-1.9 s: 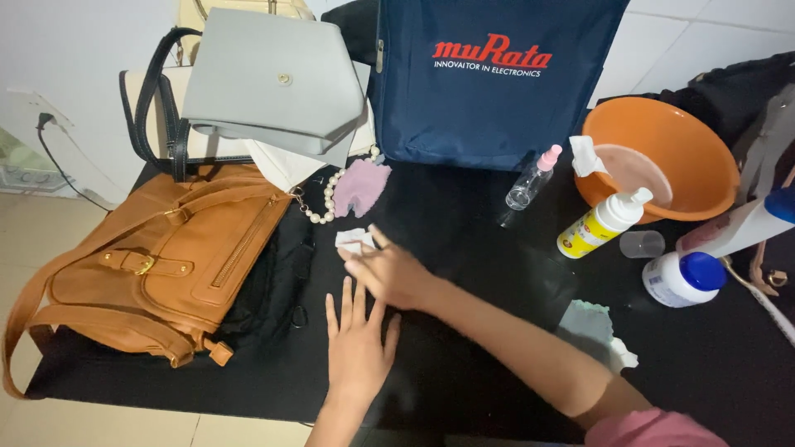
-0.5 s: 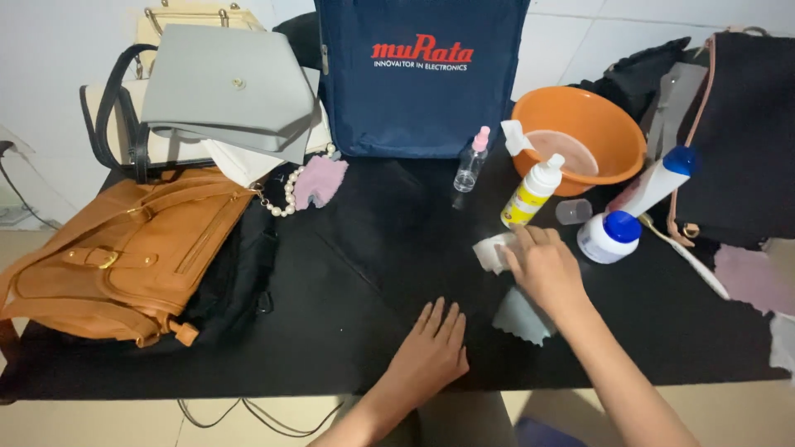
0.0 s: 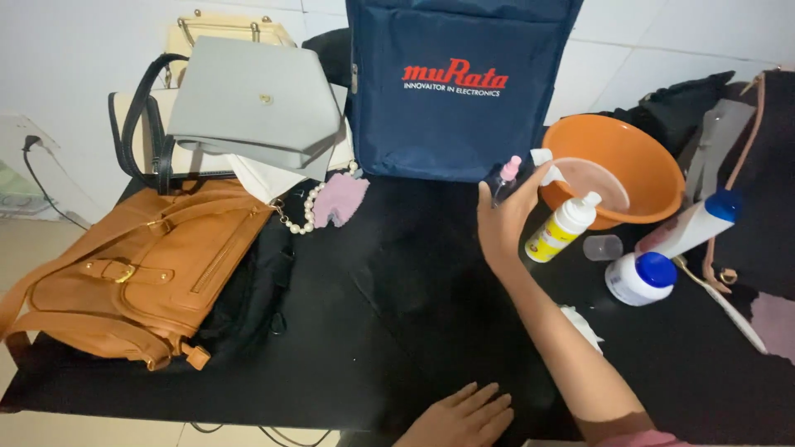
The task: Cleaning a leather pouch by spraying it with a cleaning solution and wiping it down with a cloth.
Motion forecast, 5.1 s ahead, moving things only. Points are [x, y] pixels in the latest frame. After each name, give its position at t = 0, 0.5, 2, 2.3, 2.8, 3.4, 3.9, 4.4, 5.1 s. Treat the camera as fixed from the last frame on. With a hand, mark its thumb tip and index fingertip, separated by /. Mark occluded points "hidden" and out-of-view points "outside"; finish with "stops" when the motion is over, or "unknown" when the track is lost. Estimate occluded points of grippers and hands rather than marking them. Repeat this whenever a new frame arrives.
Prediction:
black leather pouch: [441, 298] [456, 320] [458, 334] stops
white wiping cloth: [578, 324] [578, 324] [578, 324] [578, 324] [578, 324] [578, 324] [578, 324] [578, 324] [566, 344]
clear spray bottle with pink nozzle: [502, 181] [505, 247] [488, 262] [500, 252] [475, 241] [436, 267] [506, 198] [497, 194] [498, 201]
left hand: [503, 446]/[514, 415] [403, 333]/[407, 301] [343, 323]/[344, 295] [342, 323]/[342, 295] [341, 323]/[343, 295] [341, 321]/[342, 294] [342, 322]/[342, 293] [342, 320]/[343, 291] [348, 325]/[349, 297]
right hand: [487, 185]/[543, 162] [515, 206]/[502, 173] [482, 278]/[463, 239] [494, 267]/[478, 225] [467, 252]/[453, 217] [432, 278]/[405, 241] [488, 182]/[521, 143] [467, 187]/[522, 150] [521, 371]/[532, 324]

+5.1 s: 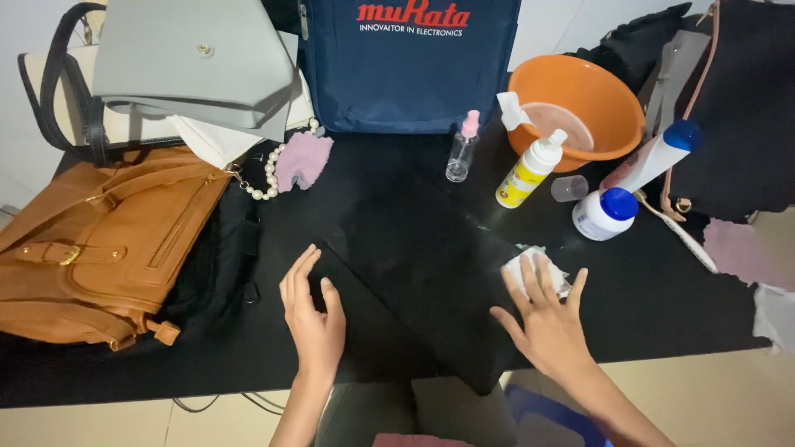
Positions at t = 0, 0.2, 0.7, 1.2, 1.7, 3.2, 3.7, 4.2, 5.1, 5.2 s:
white wiping cloth: [534, 273] [549, 264] [416, 186] [386, 180] [367, 202] [369, 231] [373, 250] [327, 234] [418, 193] [415, 179]
left hand: [321, 282]/[319, 254] [321, 282]/[319, 253] [343, 280]/[347, 261] [353, 282]/[353, 266] [353, 283]/[351, 274] [355, 285]/[353, 275] [352, 284]/[351, 276] [342, 282]/[332, 268] [349, 282]/[342, 245] [350, 283]/[342, 249]
right hand: [495, 310]/[504, 265] [572, 269]/[558, 243] [426, 211]/[414, 189] [381, 230]/[374, 198] [365, 244]/[352, 217] [373, 261]/[358, 238] [383, 276]/[361, 257] [340, 258]/[320, 245] [417, 227]/[405, 210] [409, 206]/[405, 193]

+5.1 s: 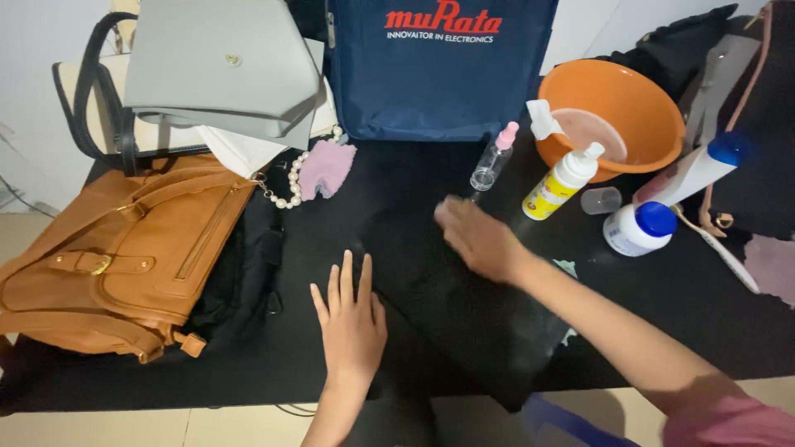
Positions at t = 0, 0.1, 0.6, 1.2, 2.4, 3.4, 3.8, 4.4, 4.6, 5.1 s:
black leather pouch: [460, 298] [462, 298] [460, 298] [462, 296] [464, 292] [466, 296] [462, 290] [460, 288] [462, 284] [466, 283]
white wiping cloth: [447, 211] [445, 197] [452, 201] [457, 214] [445, 226] [385, 238] [448, 224] [429, 238] [433, 193] [443, 264]
right hand: [442, 242]/[430, 223] [434, 220]/[430, 205] [445, 223]/[437, 205] [454, 235]/[441, 223] [454, 243]/[427, 232] [386, 264]/[370, 244] [448, 249]/[432, 229] [429, 264]/[414, 243] [422, 210]/[417, 199] [443, 288]/[424, 267]

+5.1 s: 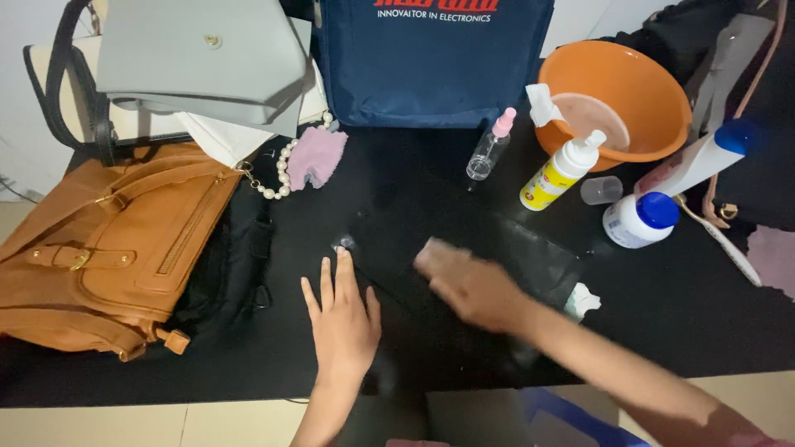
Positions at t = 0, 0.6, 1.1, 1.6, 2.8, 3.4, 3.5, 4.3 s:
black leather pouch: [460, 276] [461, 274] [459, 270] [457, 270] [448, 265] [441, 262] [439, 261] [446, 261]
white wiping cloth: [436, 256] [395, 276] [385, 213] [417, 200] [397, 169] [378, 164] [369, 181] [403, 273]
left hand: [368, 290]/[345, 253] [371, 298]/[353, 252] [371, 293]/[367, 261] [371, 291]/[366, 258] [367, 291]/[339, 258] [364, 290]/[343, 270] stops
right hand: [436, 281]/[417, 259] [388, 307]/[371, 276] [377, 243]/[370, 220] [404, 228]/[399, 213] [381, 191]/[382, 186] [363, 185]/[361, 173] [351, 207]/[353, 195] [406, 307]/[384, 276]

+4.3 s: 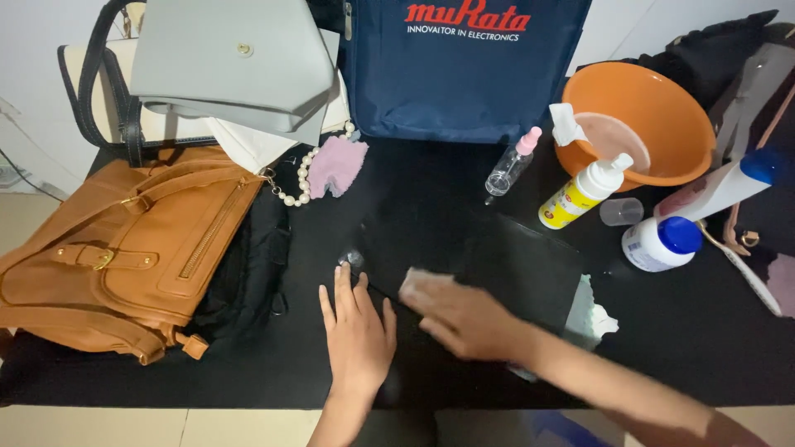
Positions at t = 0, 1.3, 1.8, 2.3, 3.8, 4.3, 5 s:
black leather pouch: [466, 276] [444, 283] [451, 285] [451, 281] [444, 281] [444, 278] [445, 270]
white wiping cloth: [424, 286] [442, 235] [412, 253] [426, 282] [398, 293] [419, 245] [416, 291]
right hand: [425, 321]/[404, 288] [446, 239]/[434, 221] [416, 286]/[395, 258] [435, 320]/[409, 291] [399, 337]/[377, 306] [409, 288]/[397, 257] [424, 331]/[396, 304]

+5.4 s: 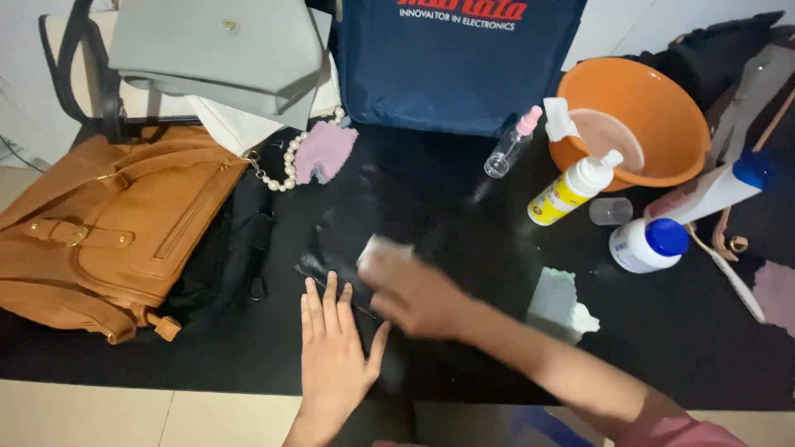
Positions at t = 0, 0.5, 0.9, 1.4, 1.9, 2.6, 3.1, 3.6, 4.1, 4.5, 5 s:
black leather pouch: [422, 271] [418, 275] [420, 259] [420, 259] [420, 257] [409, 255] stops
white wiping cloth: [384, 256] [515, 258] [532, 281] stops
clear spray bottle with pink nozzle: [512, 145] [512, 145] [512, 145] [512, 145] [512, 143] [570, 272] [494, 305] [493, 307] [491, 302] [523, 279] [543, 270]
left hand: [387, 324]/[347, 286] [393, 310]/[353, 271] [391, 301]/[355, 263] [391, 296]/[358, 258] [390, 296]/[358, 256] [370, 290]/[344, 258] [371, 318]/[358, 287] stops
right hand: [378, 303]/[361, 270] [524, 252]/[513, 235] [608, 245]/[621, 211] [659, 196]/[719, 168] [497, 140]/[549, 114] [542, 279]/[577, 194] [487, 312]/[469, 275] [486, 319]/[472, 288] [490, 310]/[462, 265] [517, 294]/[501, 245] [531, 287]/[524, 239]

